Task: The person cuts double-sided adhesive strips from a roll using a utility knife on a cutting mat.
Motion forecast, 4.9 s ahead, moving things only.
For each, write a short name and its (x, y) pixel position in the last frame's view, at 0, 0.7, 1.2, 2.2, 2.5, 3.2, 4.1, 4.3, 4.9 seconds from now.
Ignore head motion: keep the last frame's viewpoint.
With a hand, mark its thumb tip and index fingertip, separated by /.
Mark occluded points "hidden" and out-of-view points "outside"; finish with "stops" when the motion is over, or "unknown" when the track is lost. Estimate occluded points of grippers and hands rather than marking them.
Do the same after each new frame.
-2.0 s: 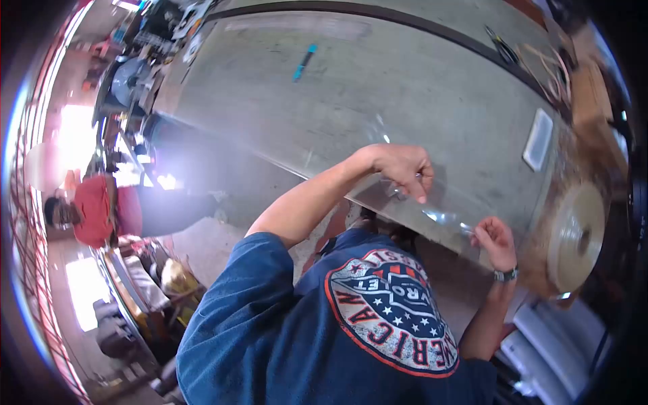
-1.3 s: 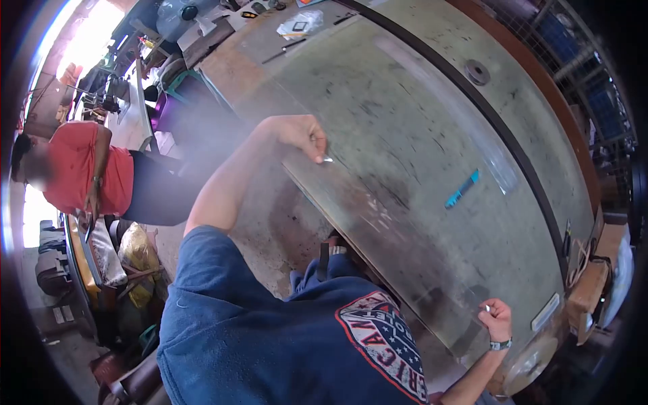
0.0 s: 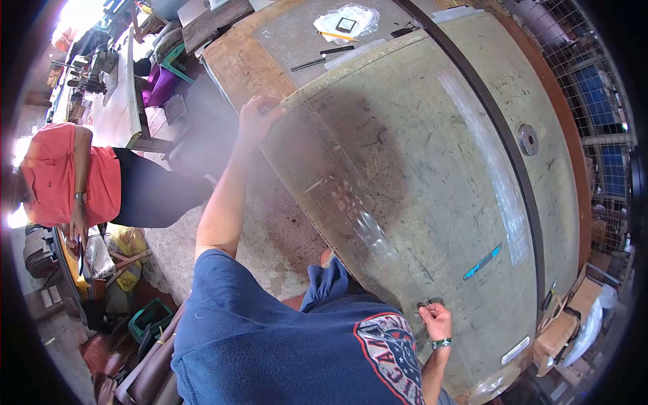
blue utility knife: (483, 261) (483, 261) (483, 261) (483, 261) (483, 261) (483, 261) (469, 299) (452, 338) (457, 339)
clear adhesive strip: (359, 218) (342, 230) (376, 261) (380, 252) (386, 258) (393, 277) (380, 248) (378, 246) (382, 252)
left hand: (282, 110)/(275, 104) (279, 106)/(275, 101) (272, 97)/(269, 94) (272, 94)/(267, 89) (394, 206)/(402, 188) (417, 302)/(429, 314) stops
right hand: (421, 309)/(423, 311) (417, 311)/(421, 317) (427, 331)/(430, 335) (432, 325)/(444, 328) (432, 326)/(445, 328) (437, 324)/(447, 326) (466, 306)/(471, 305) (455, 345)/(457, 339) (465, 333)/(455, 332)

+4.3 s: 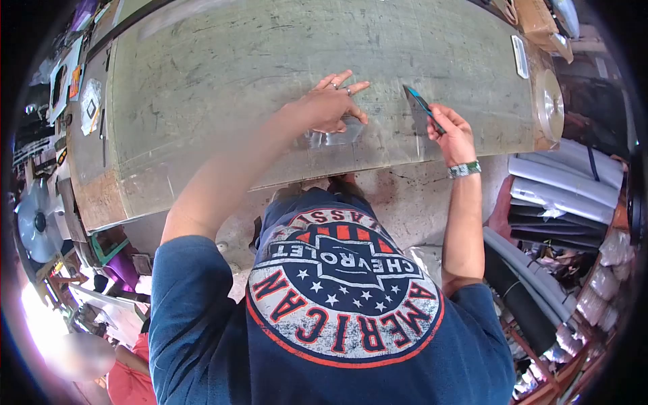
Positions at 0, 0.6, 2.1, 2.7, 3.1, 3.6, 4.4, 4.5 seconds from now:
blue utility knife: (423, 107) (432, 103) (453, 139) (377, 167) (371, 152) (369, 146) (383, 153) (391, 138)
clear adhesive strip: (238, 150) (238, 149) (252, 148) (238, 152) (228, 153) stops
left hand: (338, 129)/(364, 121) (339, 130)/(366, 121) (339, 130)/(366, 121) (339, 130)/(366, 120) (337, 128)/(365, 119) (335, 128)/(365, 119) (334, 127)/(363, 118) (334, 126)/(356, 109)
right hand: (432, 108)/(430, 102) (425, 87)/(422, 100) (463, 126)/(449, 115) (372, 154)/(370, 148) (363, 141)/(362, 137) (359, 135)/(359, 132) (386, 153)/(392, 137) (399, 139)/(401, 127)

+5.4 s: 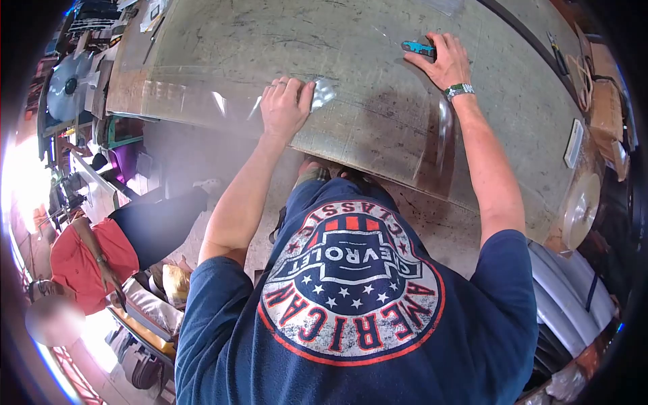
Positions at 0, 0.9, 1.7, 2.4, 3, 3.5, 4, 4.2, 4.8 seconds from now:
blue utility knife: (422, 49) (437, 60) stops
clear adhesive strip: (225, 101) (195, 82) (269, 6) outside outside outside outside outside outside
left hand: (312, 86)/(301, 91) (282, 12)/(275, 38) (209, 33)/(206, 33) outside outside outside outside outside outside
right hand: (411, 52)/(430, 36) (366, 27)/(369, 37) outside outside/(460, 6) outside/(460, 2) outside outside outside outside/(452, 0)

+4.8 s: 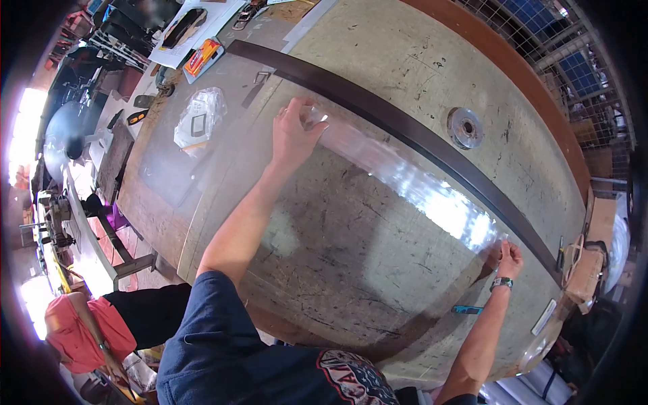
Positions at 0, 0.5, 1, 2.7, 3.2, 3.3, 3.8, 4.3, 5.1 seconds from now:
clear adhesive strip: (410, 184) (436, 204) (429, 201) hidden hidden hidden hidden hidden hidden
clear adhesive strip: hidden hidden hidden outside (334, 367) (303, 340) (276, 319) (278, 309) (309, 328)
left hand: (324, 126)/(312, 105) (324, 122)/(311, 102) (315, 114)/(304, 101) outside/(458, 402) (221, 318)/(213, 299) (201, 294)/(195, 279) (181, 263)/(178, 260) (188, 250)/(183, 245) (184, 242)/(182, 235)
right hand: (505, 241)/(505, 244) (508, 251)/(506, 252) (517, 274)/(516, 271) (485, 404)/(486, 396) (424, 386)/(428, 382) (412, 370)/(414, 370) (397, 356)/(400, 356) (403, 360)/(406, 360) (401, 362)/(404, 363)

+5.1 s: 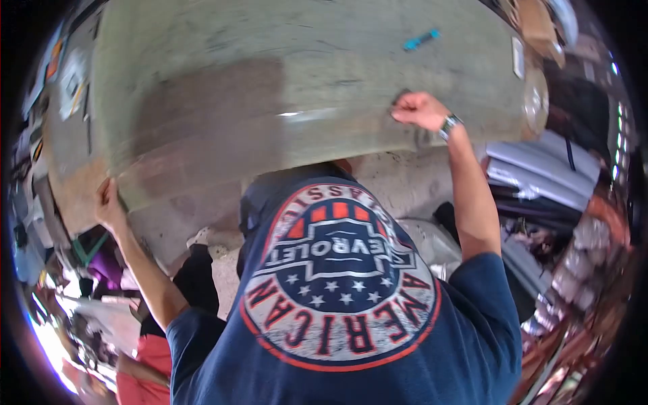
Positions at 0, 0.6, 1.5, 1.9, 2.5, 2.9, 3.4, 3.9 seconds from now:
blue utility knife: (421, 39) (421, 39) (421, 39) (421, 39) (421, 39) (421, 39) (422, 54) (470, 97)
clear adhesive strip: (258, 137) (279, 130) (277, 126) (294, 119) (310, 122) (308, 123) (306, 130) (286, 132)
left hand: (112, 180)/(109, 178) (111, 179)/(108, 178) (109, 178)/(105, 176) (367, 111)/(383, 90) (378, 117)/(400, 114) stops
right hand: (393, 116)/(400, 118) (404, 117)/(411, 115) (404, 114)/(421, 109) (405, 116)/(417, 107) (409, 117)/(418, 106) (445, 97)/(449, 94) (436, 54)/(432, 49) (471, 84)/(456, 88)

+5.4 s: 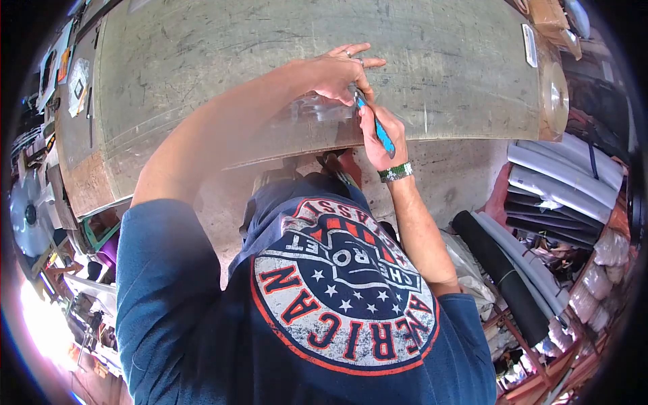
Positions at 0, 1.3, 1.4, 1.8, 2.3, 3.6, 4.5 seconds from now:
blue utility knife: (374, 123) (357, 75) (360, 70) (388, 69) (387, 70) stops
clear adhesive strip: (223, 122) (204, 121) (203, 121) (198, 143) (213, 75) outside outside
left hand: (343, 103)/(369, 99) (291, 57)/(291, 44) (283, 58)/(280, 48) (288, 62)/(276, 56) (240, 13)/(253, 13) (135, 3)/(130, 6) (299, 79)/(299, 72)
right hand: (366, 109)/(364, 106) (365, 81)/(362, 68) (368, 77)/(366, 64) (358, 70)/(359, 51) (239, 9)/(241, 14) outside (398, 71)/(397, 55)

